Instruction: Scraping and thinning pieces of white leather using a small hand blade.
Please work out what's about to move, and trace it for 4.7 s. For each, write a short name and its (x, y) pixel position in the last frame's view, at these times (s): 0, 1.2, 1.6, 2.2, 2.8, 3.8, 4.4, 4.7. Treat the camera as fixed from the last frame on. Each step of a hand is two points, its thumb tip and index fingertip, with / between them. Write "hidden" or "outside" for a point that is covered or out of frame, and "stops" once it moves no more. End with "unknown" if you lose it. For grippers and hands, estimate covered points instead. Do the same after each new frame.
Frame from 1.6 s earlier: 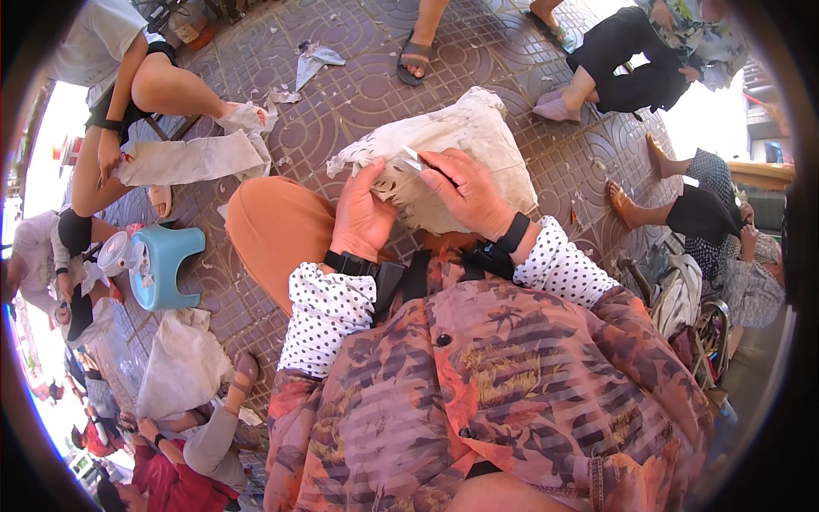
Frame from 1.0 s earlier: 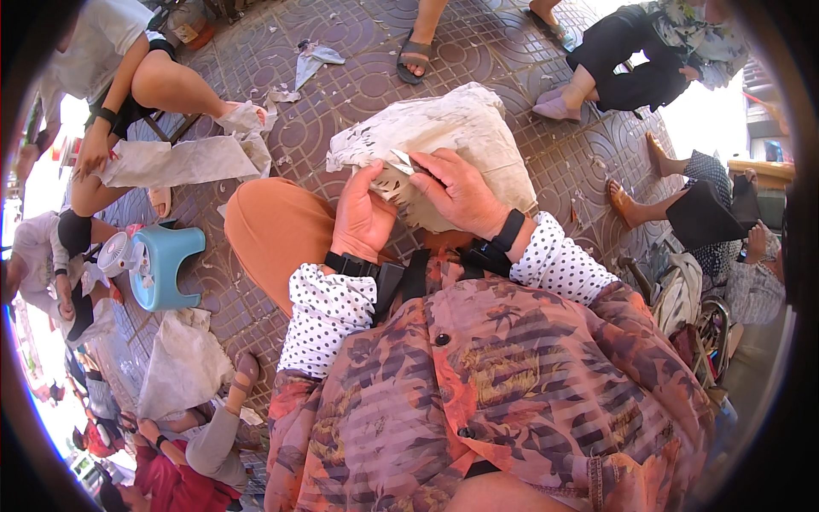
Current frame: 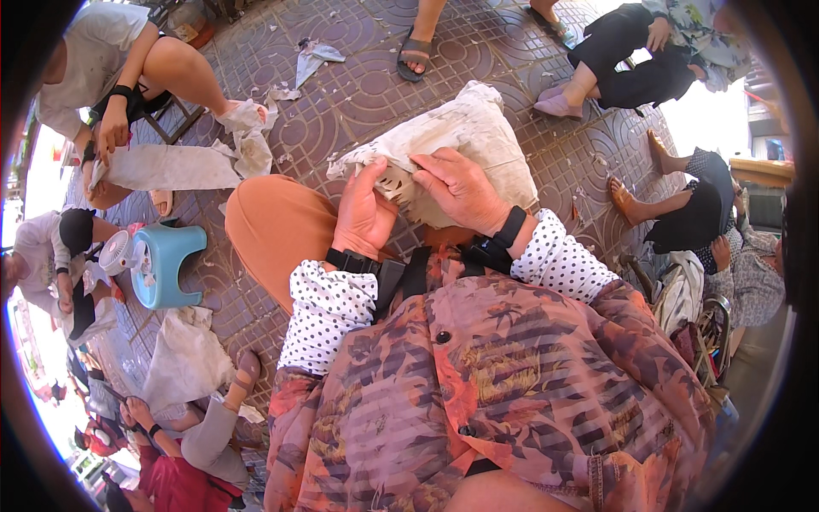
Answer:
small metal hand blade with black handle: (415, 165) (411, 165) (434, 156) (420, 163) (419, 162) (432, 155) (417, 160) (414, 160)
right hand: (421, 177)/(415, 159) (420, 174)/(414, 157) (431, 166)/(429, 147) (422, 176)/(420, 154) (424, 176)/(420, 156) (429, 166)/(428, 147) (419, 170)/(416, 151) (420, 170)/(416, 154)

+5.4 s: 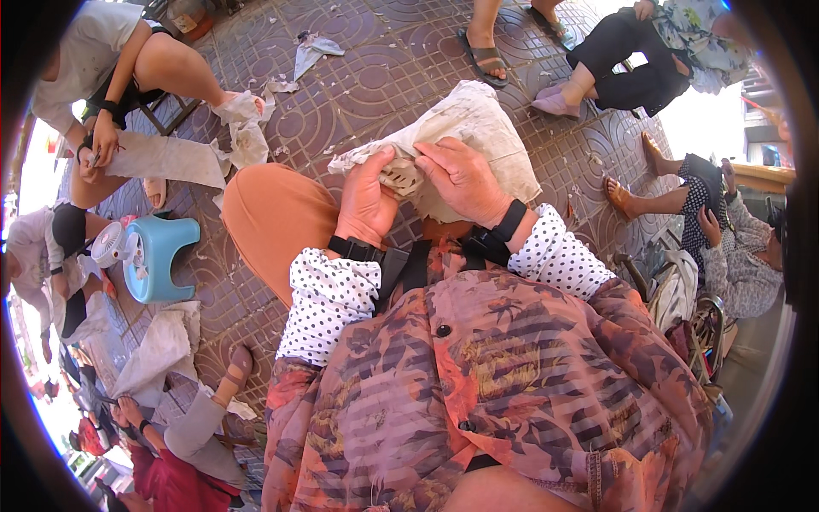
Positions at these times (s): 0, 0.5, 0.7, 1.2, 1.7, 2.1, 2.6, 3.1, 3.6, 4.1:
white leather piece: (450, 134) (449, 133) (449, 134) (446, 135) (450, 134) (448, 133) (435, 153) (441, 155) (453, 142) (459, 142)
small metal hand blade with black handle: (417, 152) (417, 152) (414, 151) (433, 146) (421, 152) (412, 152) (450, 118) (452, 146) (446, 163) (440, 167)
left hand: (388, 150)/(394, 144) (387, 151)/(395, 143) (390, 154)/(397, 146) (386, 151)/(396, 144) (386, 152)/(396, 143) (388, 154)/(396, 146) (379, 147)/(393, 141) (405, 173)/(411, 161) (413, 167)/(418, 159) (416, 168)/(425, 159)
right hand: (424, 164)/(419, 148) (423, 163)/(420, 145) (420, 163)/(416, 145) (432, 154)/(431, 137) (422, 164)/(419, 145) (419, 161)/(414, 141) (459, 128)/(448, 116) (457, 157)/(453, 141) (448, 177)/(445, 156) (444, 181)/(440, 160)

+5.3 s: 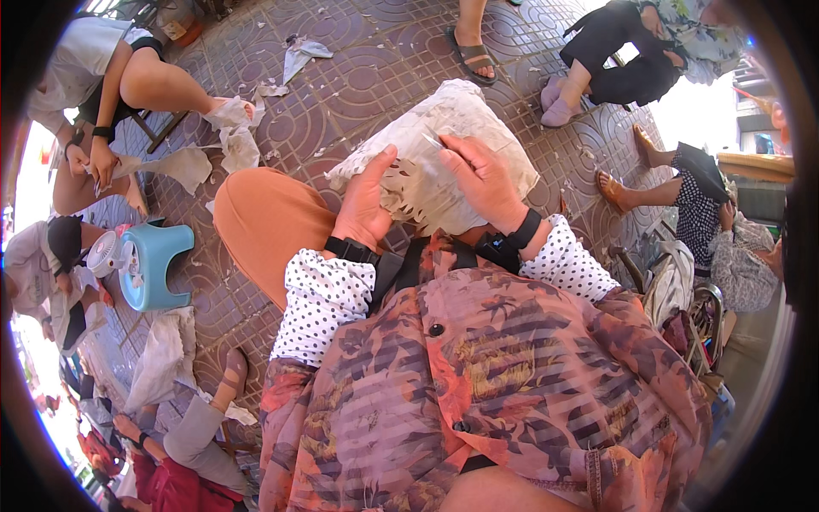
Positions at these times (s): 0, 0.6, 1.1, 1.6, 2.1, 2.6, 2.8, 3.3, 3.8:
white leather piece: (433, 151) (444, 138) (443, 138) (444, 139) (436, 143) (393, 144) (383, 146) (379, 149) (369, 145)
small metal hand blade with black handle: (442, 145) (422, 160) (424, 161) (422, 162) (432, 159) (402, 153) (398, 150) (391, 148) (398, 142)
left hand: (397, 153)/(406, 149) (393, 159)/(401, 155) (395, 161)/(403, 157) (403, 164)/(408, 158) (412, 162)/(419, 156) (395, 157)/(402, 151) (387, 156)/(397, 151) (376, 155)/(388, 154) (376, 155)/(388, 156)
right hand: (446, 158)/(442, 143) (427, 172)/(422, 154) (426, 172)/(422, 156) (429, 172)/(425, 159) (440, 170)/(433, 156) (417, 162)/(407, 152) (413, 161)/(403, 148) (405, 156)/(397, 147) (409, 150)/(404, 141)

